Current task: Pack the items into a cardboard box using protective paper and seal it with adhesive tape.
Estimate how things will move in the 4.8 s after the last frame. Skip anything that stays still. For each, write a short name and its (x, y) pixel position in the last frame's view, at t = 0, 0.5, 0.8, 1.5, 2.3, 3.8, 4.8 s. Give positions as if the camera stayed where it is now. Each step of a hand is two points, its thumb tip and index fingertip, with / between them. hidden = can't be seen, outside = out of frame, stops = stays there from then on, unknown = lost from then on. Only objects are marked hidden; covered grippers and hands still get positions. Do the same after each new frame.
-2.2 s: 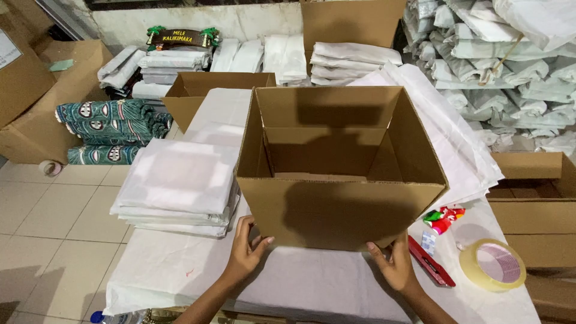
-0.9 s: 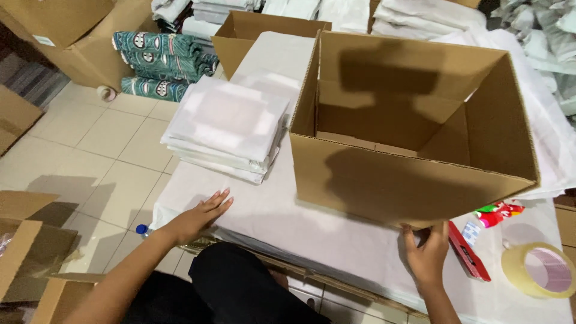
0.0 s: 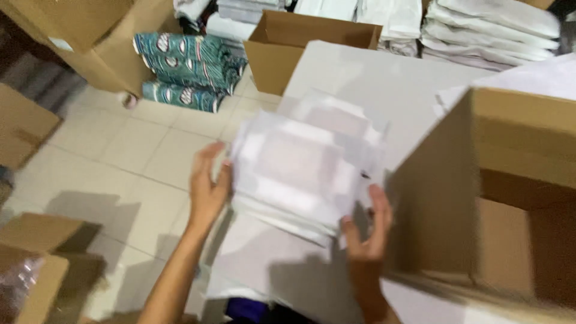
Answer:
flat item wrapped in white paper: (295, 167) (299, 164) (301, 166) (292, 169) outside (528, 247) (569, 262)
left hand: (225, 162)/(223, 147) (242, 154)/(242, 134) (242, 155)/(241, 139) (224, 142)/(222, 150) (434, 160)/(405, 176) (503, 220)/(458, 201) (574, 185)/outside
right hand: (349, 220)/(372, 191) (343, 188)/(354, 170) (344, 187)/(360, 174) (361, 165)/(368, 159) outside outside/(560, 253) outside

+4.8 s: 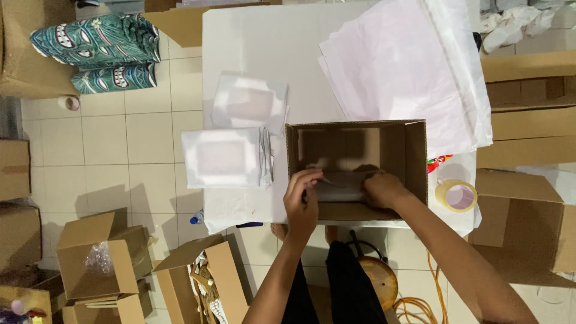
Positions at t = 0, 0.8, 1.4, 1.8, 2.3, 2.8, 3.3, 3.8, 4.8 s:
flat item wrapped in white paper: (342, 187) (356, 190) (343, 187) (340, 188) (343, 187) (348, 188) (354, 192) stops
flat item wrapped in white paper: (221, 157) (221, 157) (221, 157) (221, 157) (221, 157) (221, 157) (221, 157) (222, 159) (229, 170)
left hand: (307, 183)/(323, 174) (341, 182)/(345, 171) (337, 206)/(319, 184) (338, 203)/(317, 181) (335, 205)/(317, 192) (328, 198)/(324, 199) (210, 195)/(218, 191) (205, 185)/(185, 175) (202, 191)/(195, 183)
right hand: (368, 193)/(374, 196) (369, 175)/(381, 174) (358, 183)/(355, 178) (354, 180)/(354, 178) (361, 175)/(368, 176) (355, 184)/(357, 180) (245, 215)/(241, 204) (243, 190)/(254, 167) (257, 179)/(267, 168)

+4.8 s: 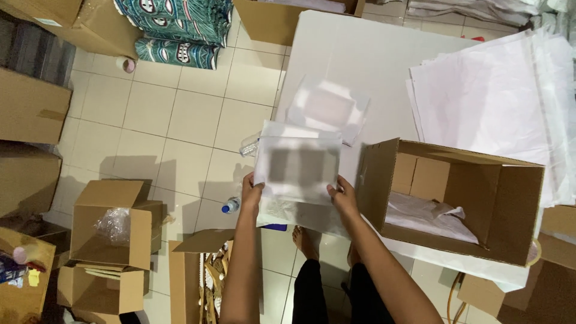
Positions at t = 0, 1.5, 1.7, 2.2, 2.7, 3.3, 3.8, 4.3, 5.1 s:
flat item wrapped in white paper: (298, 169) (437, 198) (474, 205) (472, 202) (436, 196) (425, 193) (407, 196) (418, 197) (425, 203)
left hand: (263, 184)/(255, 174) (384, 212)/(368, 201) (434, 214)/(401, 186) (424, 199)/(407, 181) (421, 191)/(389, 180) (424, 208)/(389, 178) (393, 213)/(376, 185) (418, 214)/(399, 188) (283, 190)/(273, 182)
right hand: (328, 185)/(335, 176) (518, 226)/(515, 207) (552, 234)/(546, 217) (541, 228)/(541, 213) (482, 203)/(484, 199) (447, 207)/(463, 191) (438, 219)/(445, 200) (448, 211)/(446, 201) (328, 200)/(319, 204)

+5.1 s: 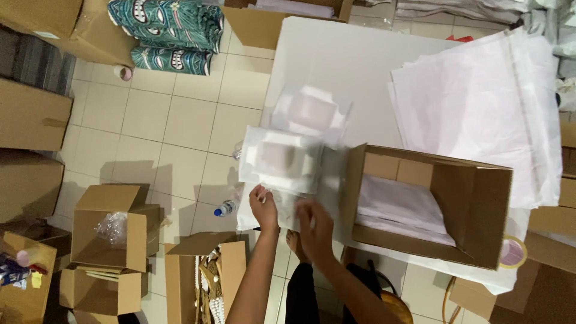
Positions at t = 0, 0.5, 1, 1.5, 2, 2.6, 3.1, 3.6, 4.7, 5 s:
flat item wrapped in white paper: (280, 159) (281, 162) (279, 160) (278, 159) (262, 164) (300, 197) (360, 190) (411, 218) (434, 193) (418, 188)
left hand: (269, 194)/(260, 186) (252, 180)/(234, 178) (249, 182)/(244, 173) (244, 180)/(240, 175) (210, 172)/(215, 169) (245, 179)/(252, 167) (270, 250)/(315, 217) (360, 233)/(349, 212) (388, 192)/(366, 182) (375, 188)/(359, 176)
right hand: (303, 205)/(295, 209) (315, 159)/(323, 144) (311, 158)/(322, 138) (313, 149)/(326, 139) (309, 145)/(310, 152) (340, 231)/(332, 215) (364, 261)/(369, 234) (478, 239)/(496, 219) (486, 221)/(490, 208) (465, 211)/(470, 202)

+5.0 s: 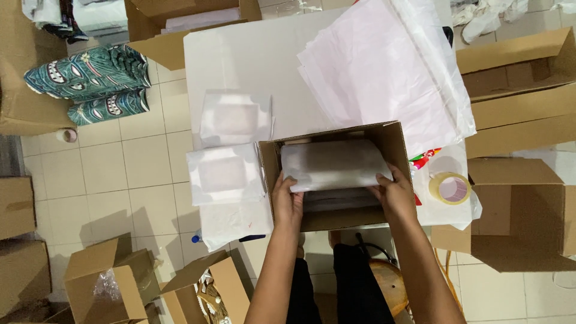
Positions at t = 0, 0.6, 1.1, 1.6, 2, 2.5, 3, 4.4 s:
left hand: (296, 179)/(285, 171) (298, 178)/(287, 173) (301, 175)/(291, 173) (303, 173)/(293, 172) (305, 175)/(292, 174) (311, 196)/(302, 182) (315, 202)/(300, 187) (205, 216)/(194, 212)
right hand: (380, 174)/(387, 162) (372, 173)/(373, 164) (370, 173)/(370, 164) (361, 173)/(366, 171) (360, 175)/(370, 173) (352, 191)/(360, 175) (352, 196)/(360, 179) (231, 211)/(231, 192)

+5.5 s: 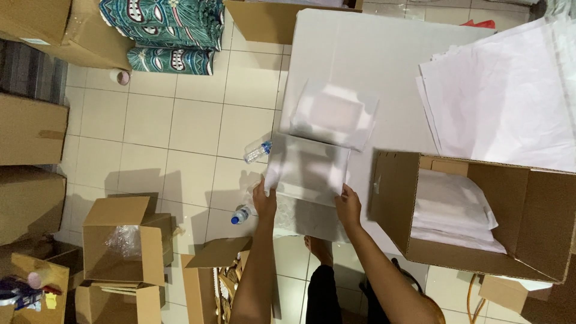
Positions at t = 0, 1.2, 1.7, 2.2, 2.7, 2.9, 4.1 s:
flat item wrapped in white paper: (308, 169) (321, 196) (379, 247) (494, 252) (524, 269) (524, 261) (475, 190)
left hand: (273, 188)/(263, 178) (258, 194)/(260, 191) (318, 186)/(319, 177) (439, 223)/(437, 208) (456, 209)/(437, 188) (448, 203)/(444, 190) (434, 199)/(408, 180)
right hand: (338, 196)/(344, 185) (388, 199)/(376, 194) (423, 242)/(405, 225) (557, 257)/(537, 243) outside/(570, 264) outside/(565, 257) (488, 204)/(483, 208)

